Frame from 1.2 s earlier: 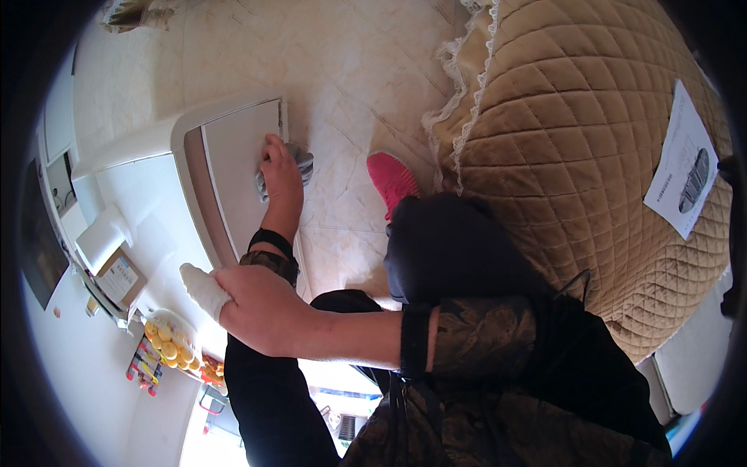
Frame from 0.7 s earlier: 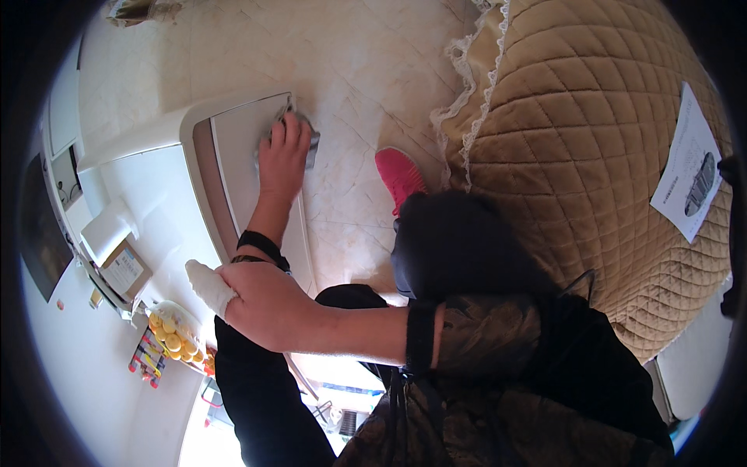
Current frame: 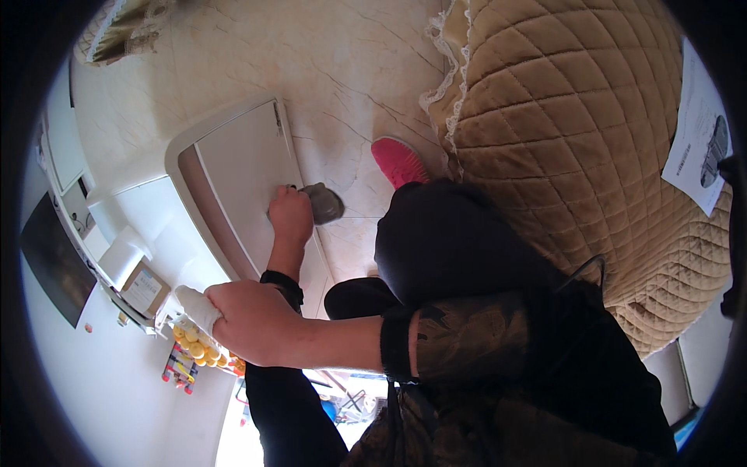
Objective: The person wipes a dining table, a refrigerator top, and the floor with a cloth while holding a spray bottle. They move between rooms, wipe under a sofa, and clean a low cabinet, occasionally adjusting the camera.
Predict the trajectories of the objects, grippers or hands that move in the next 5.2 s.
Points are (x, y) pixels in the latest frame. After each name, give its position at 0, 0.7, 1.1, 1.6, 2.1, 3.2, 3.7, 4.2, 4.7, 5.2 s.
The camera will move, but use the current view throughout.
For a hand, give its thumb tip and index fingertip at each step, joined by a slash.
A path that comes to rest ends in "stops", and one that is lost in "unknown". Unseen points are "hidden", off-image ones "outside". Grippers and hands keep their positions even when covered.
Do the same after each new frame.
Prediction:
gray cleaning cloth: (320, 204) (310, 253) (310, 195) (292, 158) (298, 83) (300, 166) stops
left hand: (302, 206)/(300, 204) (282, 284)/(277, 257) (275, 233)/(273, 224) (263, 188)/(265, 174) (280, 118)/(268, 110) (271, 179)/(260, 150) stops
right hand: (220, 319)/(221, 318) (223, 15)/(222, 52) outside outside outside outside outside outside outside outside

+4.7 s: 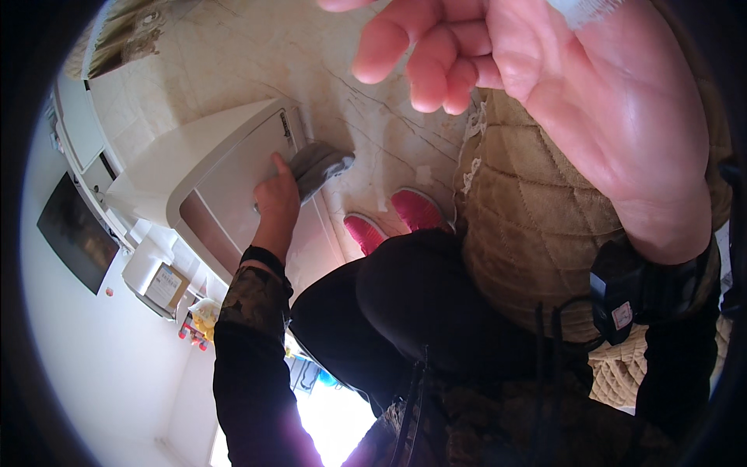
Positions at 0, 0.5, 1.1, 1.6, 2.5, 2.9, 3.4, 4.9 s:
gray cleaning cloth: (315, 168) (315, 169) (315, 168) (316, 187) (286, 133) (242, 144) (253, 219) (280, 243)
left hand: (284, 182)/(272, 154) (284, 182)/(272, 156) (284, 182)/(271, 158) (292, 217)/(282, 220) (245, 159)/(250, 144) (209, 210)/(210, 187) (237, 278)/(236, 262) (278, 263)/(254, 249)
right hand: outside/(357, 33) outside/(358, 31) outside/(351, 32) outside/(354, 34) outside outside unknown

